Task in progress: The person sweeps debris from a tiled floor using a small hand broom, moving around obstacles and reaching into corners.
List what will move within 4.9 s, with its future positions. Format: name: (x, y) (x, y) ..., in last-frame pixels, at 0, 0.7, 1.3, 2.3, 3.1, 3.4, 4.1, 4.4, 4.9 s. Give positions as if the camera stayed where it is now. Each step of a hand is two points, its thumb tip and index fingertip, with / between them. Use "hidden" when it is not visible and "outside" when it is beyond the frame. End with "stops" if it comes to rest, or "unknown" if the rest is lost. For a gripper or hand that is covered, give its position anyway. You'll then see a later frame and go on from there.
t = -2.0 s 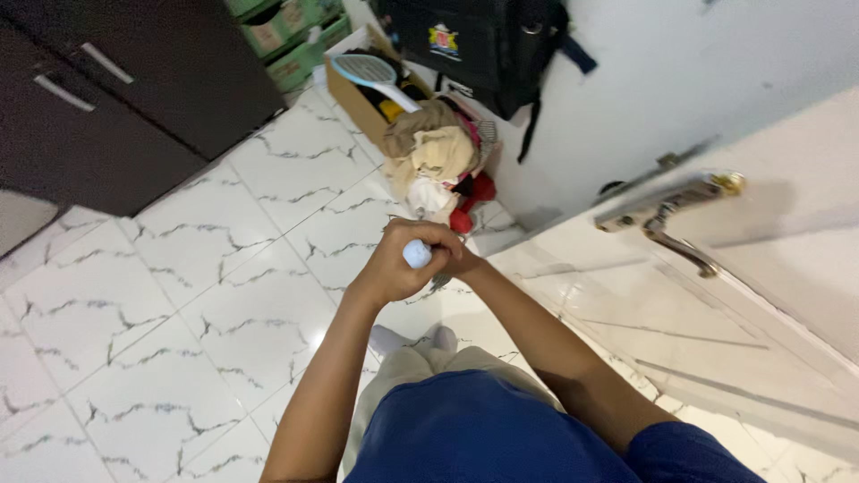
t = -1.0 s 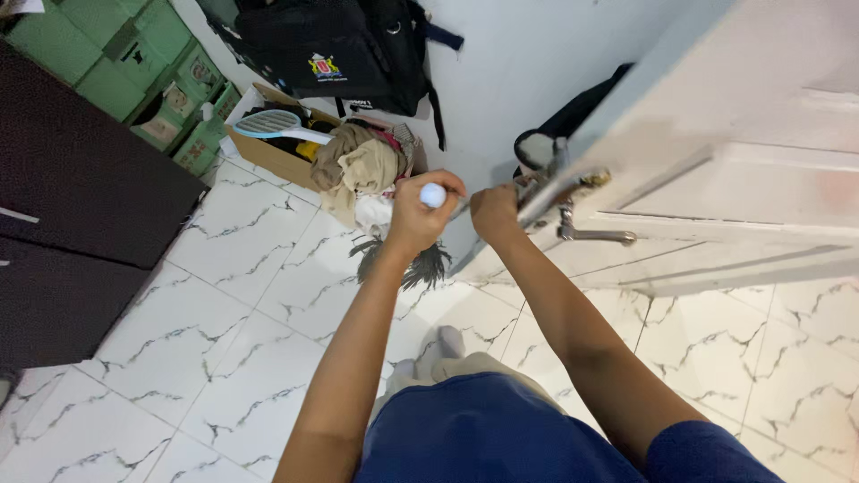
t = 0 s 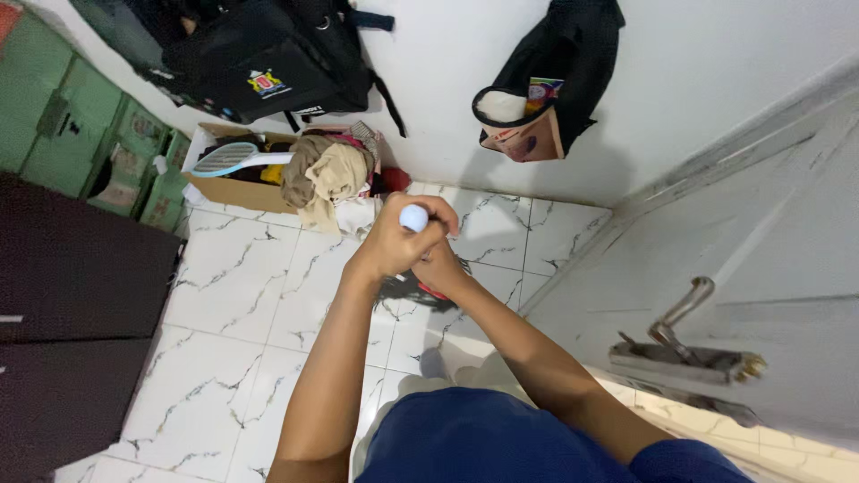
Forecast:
string mop with pale blue handle: (423, 255) (443, 223) (443, 219) (566, 175) (499, 144) (558, 158) (517, 150) (487, 147) (571, 155)
left hand: (434, 231)/(447, 235) (457, 280)/(467, 273) (465, 248)/(475, 245) (533, 179)/(543, 178) (532, 130)/(538, 130) (545, 152)/(553, 151) (541, 118)/(546, 119) (559, 119)/(556, 121) (592, 140)/(597, 141)
right hand: (403, 252)/(402, 229) (419, 243)/(433, 252) (414, 231)/(426, 239) (520, 202)/(524, 205) (463, 175)/(463, 173) (519, 190)/(512, 180) (481, 176)/(476, 172) (448, 173)/(440, 170) (536, 183)/(528, 168)

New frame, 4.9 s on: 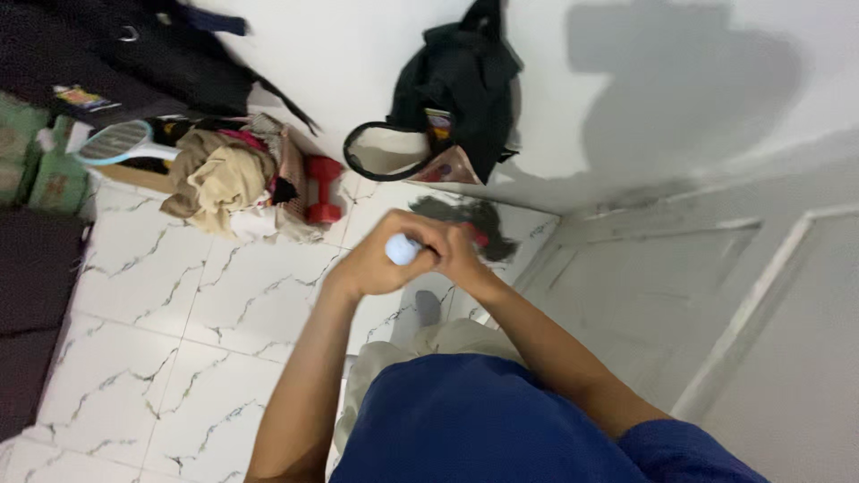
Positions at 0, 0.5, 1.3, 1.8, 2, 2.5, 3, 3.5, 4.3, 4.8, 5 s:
string mop with pale blue handle: (440, 243) (443, 265) (325, 339) (437, 313) (423, 322) (429, 378) (472, 325) (387, 347) (335, 326) (253, 351) (283, 356)
left hand: (433, 259)/(441, 259) (403, 288)/(411, 293) (323, 399)/(330, 402) (389, 370)/(395, 375) (377, 366)/(385, 374) (428, 431)/(443, 435) (439, 399)/(453, 404) (387, 357)/(406, 361) (290, 364)/(307, 368) (278, 422)/(290, 421) (269, 426)/(284, 428)
right hand: (417, 251)/(411, 232) (409, 265)/(424, 256) (320, 346)/(319, 324) (415, 293)/(426, 304) (405, 295)/(413, 309) (416, 326)/(425, 312) (451, 310)/(460, 319) (383, 310)/(396, 305) (335, 298)/(342, 295) (274, 319)/(270, 313) (300, 321)/(301, 318)

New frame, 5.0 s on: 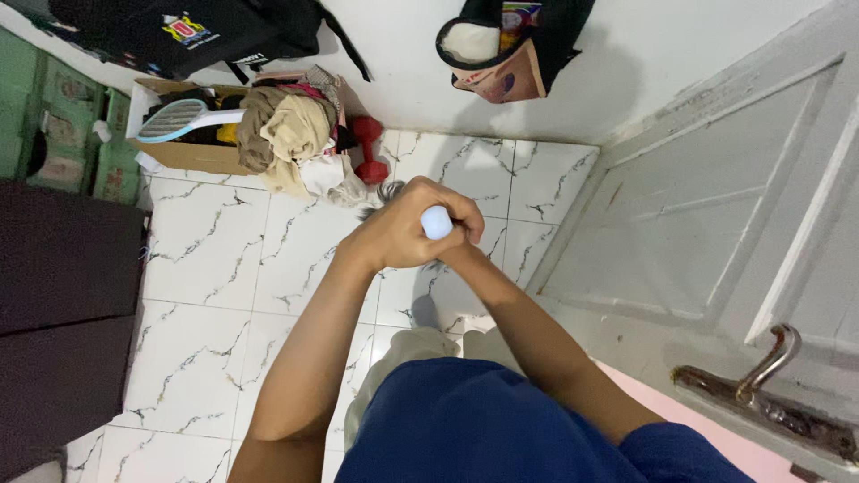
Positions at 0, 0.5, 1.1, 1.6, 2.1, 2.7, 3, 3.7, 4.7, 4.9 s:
string mop with pale blue handle: (419, 221) (480, 212) (427, 206) (493, 231) (418, 239) (453, 218) (450, 214) (427, 261) (426, 228) (386, 240)
left hand: (456, 235)/(468, 238) (467, 226)/(473, 222) (460, 257)/(473, 254) (470, 256)/(480, 253) (446, 253)/(449, 250) (477, 260)/(489, 256) (437, 255)/(449, 256) (499, 265)/(501, 266) (425, 230)/(434, 224) (394, 241)/(403, 235)
right hand: (408, 216)/(406, 215) (458, 210)/(462, 209) (408, 200)/(421, 208) (462, 237)/(473, 229) (389, 223)/(377, 215) (430, 208)/(440, 219) (425, 222)/(442, 220) (428, 228)/(414, 216) (404, 223)/(403, 205) (343, 246)/(339, 224)

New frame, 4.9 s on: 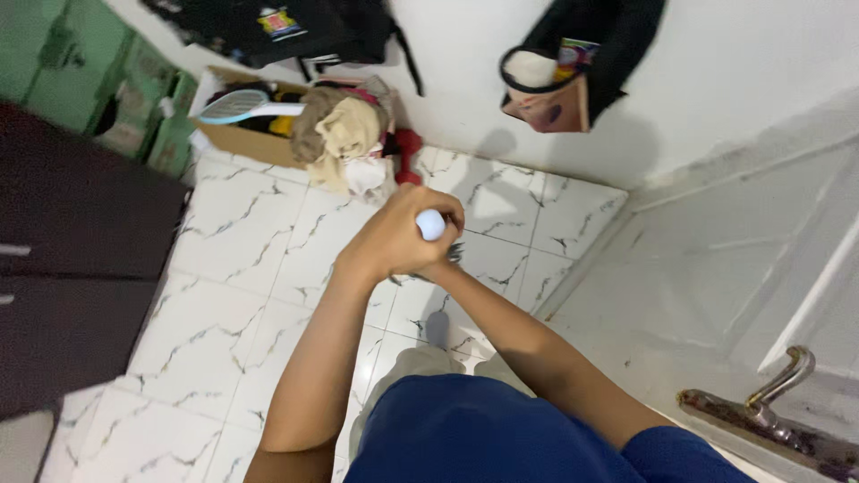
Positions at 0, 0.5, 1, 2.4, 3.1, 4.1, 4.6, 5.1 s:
string mop with pale blue handle: (429, 237) (290, 303) (291, 323) outside outside outside outside outside
left hand: (449, 232)/(456, 229) (262, 331)/(268, 323) (306, 375)/(309, 366) outside outside outside outside outside
right hand: (382, 241)/(381, 221) (290, 303)/(290, 303) (295, 336)/(304, 326) outside outside outside outside outside

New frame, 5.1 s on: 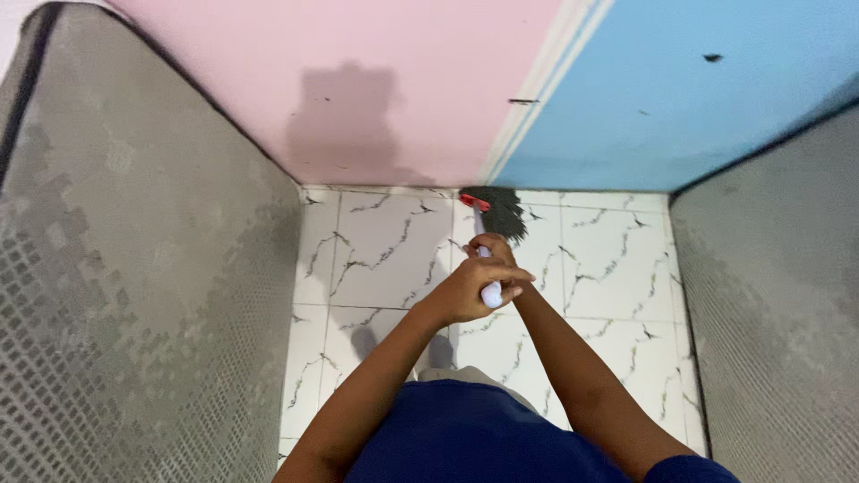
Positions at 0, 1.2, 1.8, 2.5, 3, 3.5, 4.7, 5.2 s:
string mop with pale blue handle: (482, 241) (339, 175) (425, 189) (314, 174) (407, 198) (361, 189) (422, 212) (333, 194)
left hand: (517, 291)/(528, 281) (335, 184)/(352, 181) (391, 199)/(396, 195) (346, 177)/(364, 177) (380, 218)/(393, 216) (326, 181)/(332, 186) (370, 228)/(375, 230) (328, 169)/(326, 172)
right hand: (466, 249)/(472, 250) (348, 190)/(344, 183) (408, 195)/(416, 198) (316, 183)/(319, 194) (400, 210)/(408, 219) (355, 197)/(361, 204) (403, 220)/(412, 231) (304, 209)/(306, 185)

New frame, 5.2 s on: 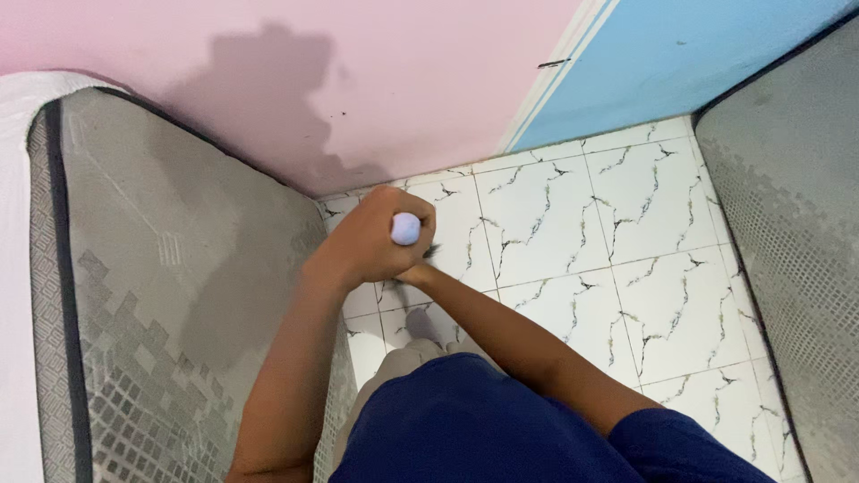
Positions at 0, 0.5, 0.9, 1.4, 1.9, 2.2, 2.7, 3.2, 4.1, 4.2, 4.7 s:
string mop with pale blue handle: (407, 246) (416, 244) (490, 228) (398, 236) (407, 261) (462, 249) (463, 255) (412, 300) (515, 319) (499, 323) (416, 375)
left hand: (424, 239)/(420, 241) (459, 259)/(464, 265) (474, 268)/(485, 267) (400, 229)/(408, 234) (457, 253)/(463, 258) (478, 276)/(486, 277) (422, 275)/(434, 278) (458, 311)/(466, 304) (496, 392)/(509, 389) (477, 389)/(490, 386) (491, 408)/(494, 401)
right hand: (365, 258)/(357, 231) (407, 242)/(400, 241) (467, 234)/(475, 239) (375, 241)/(378, 211) (377, 266)/(376, 234) (440, 261)/(444, 251) (429, 259)/(433, 253) (368, 304)/(364, 276) (478, 309)/(489, 316) (459, 312)/(470, 315) (385, 360)/(374, 345)

